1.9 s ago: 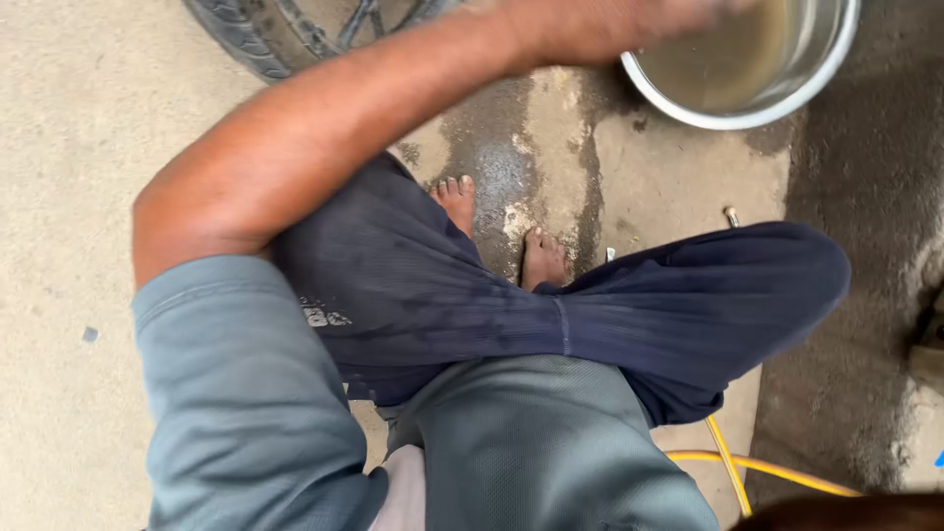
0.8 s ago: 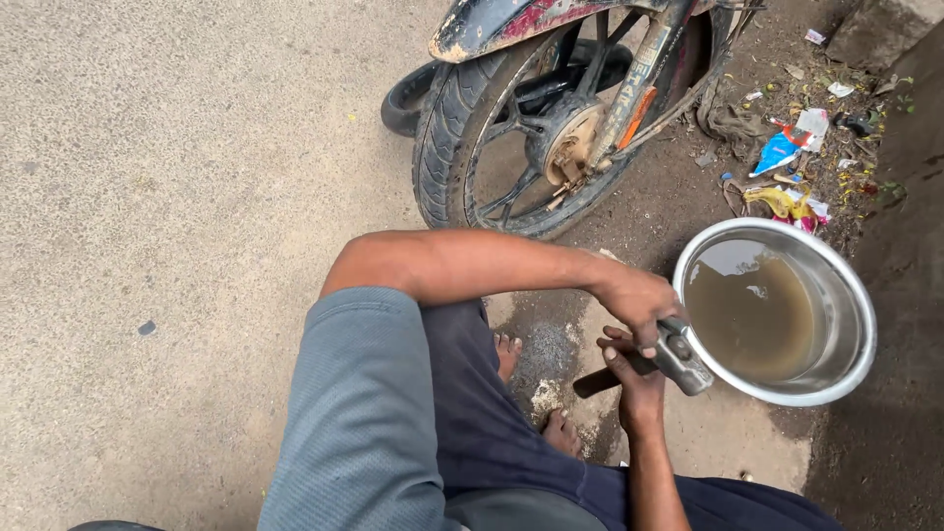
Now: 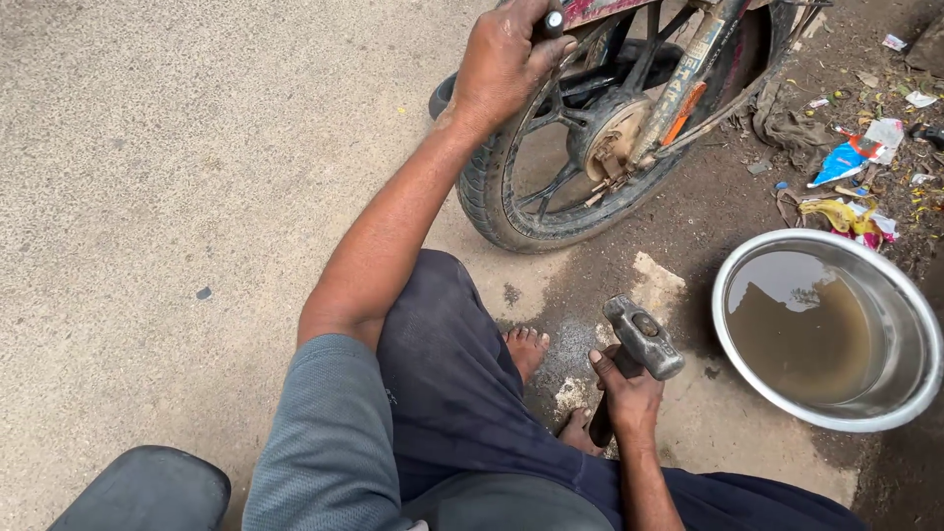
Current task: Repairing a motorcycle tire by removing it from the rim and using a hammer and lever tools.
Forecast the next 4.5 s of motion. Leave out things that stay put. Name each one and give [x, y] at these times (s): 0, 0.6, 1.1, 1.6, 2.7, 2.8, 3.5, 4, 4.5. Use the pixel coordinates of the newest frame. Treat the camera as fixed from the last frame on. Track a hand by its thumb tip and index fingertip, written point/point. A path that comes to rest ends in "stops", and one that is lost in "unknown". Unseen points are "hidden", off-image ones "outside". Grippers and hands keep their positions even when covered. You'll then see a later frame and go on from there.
steel-headed hammer with dark handle: [631, 358] [683, 310] [618, 341] [684, 145] [640, 60] [649, 41] [629, 43] [634, 47] [750, 151]
metal tire lever: [549, 27] [557, 41] [582, 68] [599, 91] hidden hidden hidden hidden hidden
left hand: [573, 43]/[560, 17] [588, 62]/[573, 44] [600, 80]/[598, 62] [596, 97]/[604, 72] [579, 68]/[584, 15] [565, 58]/[575, 14] [588, 53]/[589, 30] [595, 41]/[588, 42] [614, 38]/[602, 45]
right hand: [592, 352]/[603, 359] [660, 319]/[655, 309] [611, 343]/[609, 343] [666, 177]/[689, 142] [621, 102]/[659, 23] [621, 87]/[660, 7] [661, 23]/[683, 11] [677, 60]/[699, 61] [709, 7]/[713, 54]

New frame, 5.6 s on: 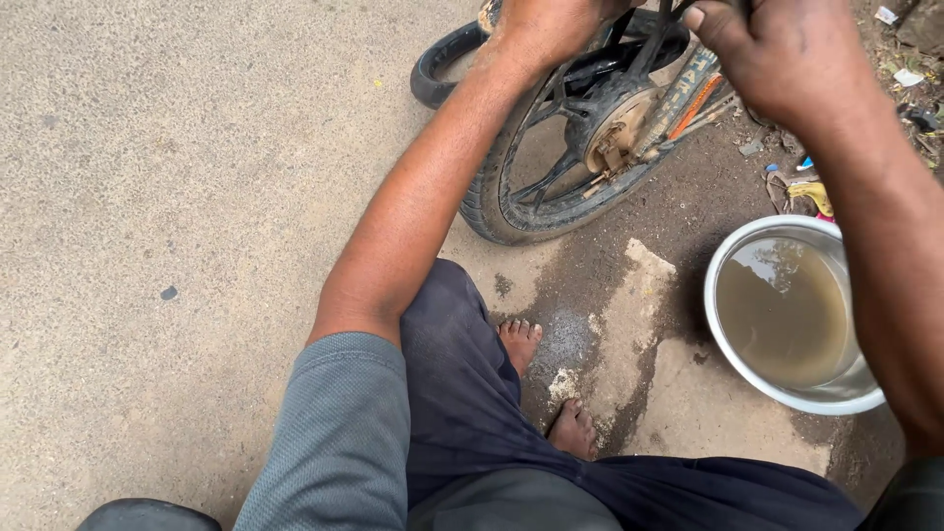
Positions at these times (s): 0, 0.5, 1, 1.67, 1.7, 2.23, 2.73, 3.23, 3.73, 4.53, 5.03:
steel-headed hammer with dark handle: hidden outside outside outside outside outside [641, 11] [626, 16] [740, 168] outside [606, 55]
metal tire lever: hidden hidden hidden hidden hidden outside hidden hidden hidden [564, 26] [550, 36]

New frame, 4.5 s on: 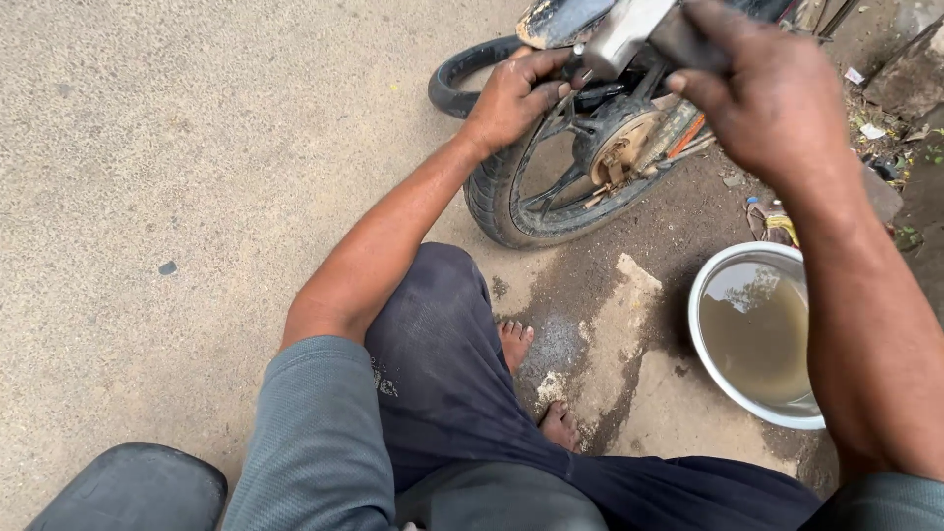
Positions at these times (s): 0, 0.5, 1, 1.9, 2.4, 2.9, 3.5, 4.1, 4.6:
steel-headed hammer with dark handle: [686, 41] [616, 88] [621, 94] [601, 274] [606, 337] [595, 331] [626, 257] [633, 85] [627, 98]
metal tire lever: [575, 59] [563, 67] [550, 75] [548, 82] [548, 82] [547, 83] [546, 84] hidden hidden
motorcycle front wheel with tire: [596, 140] [596, 140] [596, 140] [599, 140] [599, 139] [604, 139] [623, 167] stops
left hand: [565, 87]/[571, 57] [559, 88]/[559, 53] [556, 93]/[556, 75] [534, 79]/[540, 72] [526, 165]/[485, 63] [532, 130]/[509, 93] [561, 113]/[562, 70] [549, 102]/[542, 101] [537, 113]/[529, 100]
right hand: [675, 92]/[697, 23] [616, 129]/[639, 58] [623, 115]/[641, 54] [596, 287]/[612, 263] [595, 346]/[603, 333] [589, 351]/[604, 341] [602, 262]/[617, 247] [610, 121]/[632, 55] [606, 138]/[623, 70]

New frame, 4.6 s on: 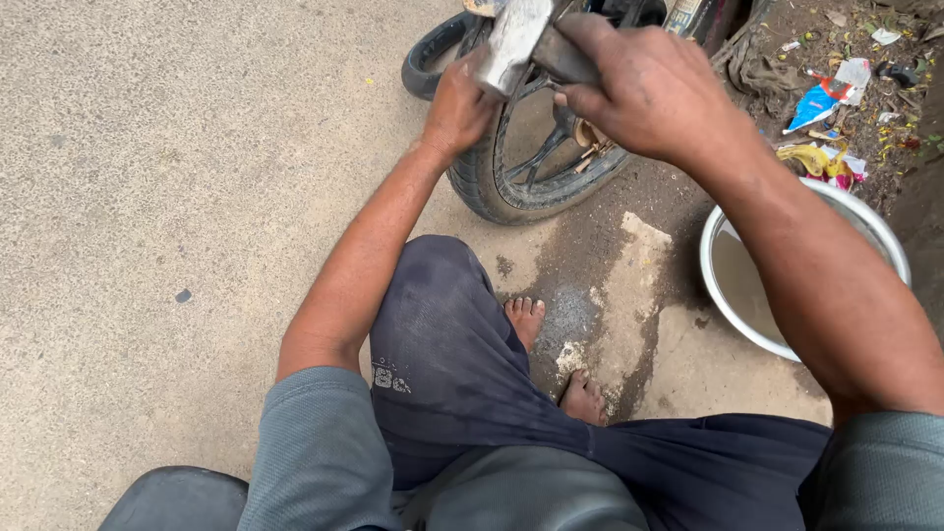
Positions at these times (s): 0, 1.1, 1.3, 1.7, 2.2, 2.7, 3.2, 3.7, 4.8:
steel-headed hammer with dark handle: [561, 56] [538, 68] [548, 47] [516, 84] [541, 81] [555, 153] [592, 290] [615, 304] [615, 304]
metal tire lever: hidden hidden [475, 85] [475, 92] [476, 101] [477, 110] [461, 111] [446, 166] [548, 198]
motorcycle front wheel with tire: [566, 127] [566, 127] [566, 127] [566, 127] [566, 127] [566, 127] [596, 85] [613, 86] [575, 94]
left hand: [508, 83]/[498, 71] [471, 60]/[486, 51] [515, 98]/[493, 93] [497, 109]/[483, 71] [508, 114]/[500, 84] [488, 123]/[490, 92] [471, 103]/[436, 53] [437, 51]/[455, 34] [506, 122]/[445, 38]
right hand: [569, 101]/[577, 23] [546, 121]/[547, 41] [522, 79]/[543, 34] [519, 141]/[515, 64] [545, 136]/[542, 64] [552, 189]/[547, 132] [581, 292]/[593, 289] [439, 165]/[459, 151] [571, 237]/[551, 195]

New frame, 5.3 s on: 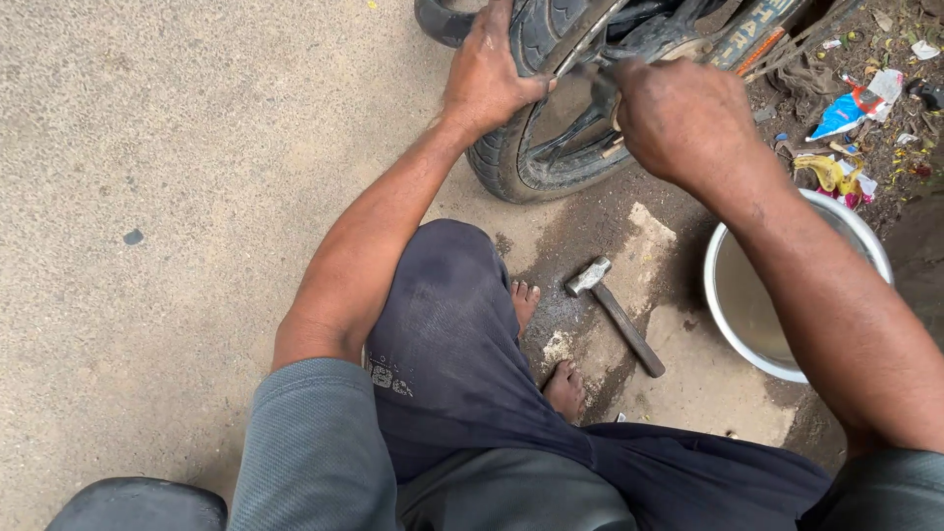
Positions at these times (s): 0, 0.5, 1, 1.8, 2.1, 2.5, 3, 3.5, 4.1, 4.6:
steel-headed hammer with dark handle: [614, 307] [614, 307] [614, 307] [614, 307] [614, 307] [614, 307] [614, 307] [614, 307] [614, 307] [602, 289]
metal tire lever: [597, 65] [562, 55] [599, 203] [634, 344] [632, 319] [625, 328] [727, 291] [657, 158] [644, 97] outside
motorcycle front wheel with tire: [593, 89] [565, 105] [605, 70] [597, 99] [584, 94] [600, 119] [593, 88] [577, 93] [588, 101] [597, 59]
left hand: [549, 81]/outside [556, 82]/[519, 5] [535, 65]/[518, 19] [555, 81]/[519, 28] [542, 63]/outside [600, 134]/[586, 7] [600, 104]/outside [589, 98]/outside [575, 120]/[538, 12] [624, 127]/[668, 68]
right hand: [627, 97]/[639, 100] [587, 46]/[589, 40] [539, 90]/[550, 72] [658, 360]/[643, 337] [652, 336]/[648, 325] [654, 349]/[637, 334] [730, 301]/[729, 294] [672, 189]/[664, 158] [657, 132]/[652, 104] [674, 85]/[752, 16]

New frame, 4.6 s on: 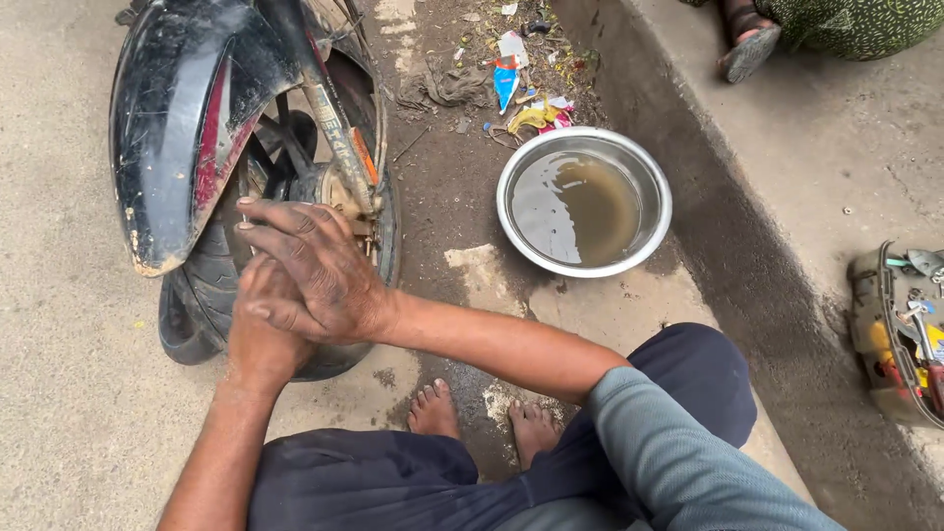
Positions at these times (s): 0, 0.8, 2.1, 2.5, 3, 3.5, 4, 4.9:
steel-headed hammer with dark handle: [489, 333] [480, 326] [237, 265] [148, 306] [139, 298] [129, 289] [118, 280] [136, 353]
metal tire lever: [248, 214] [288, 303] [177, 229] hidden hidden hidden [187, 252] hidden
left hand: [314, 299]/[291, 251] [258, 298]/[267, 277] [210, 248]/[199, 229] [215, 250]/[181, 219] [210, 239]/[204, 230] [214, 254]/[201, 244] [221, 263]/[210, 252] [242, 296]/[222, 276]
right hand: [263, 294]/[250, 229] [491, 339]/[493, 317] [280, 264]/[265, 217] [204, 268]/[203, 221] unknown

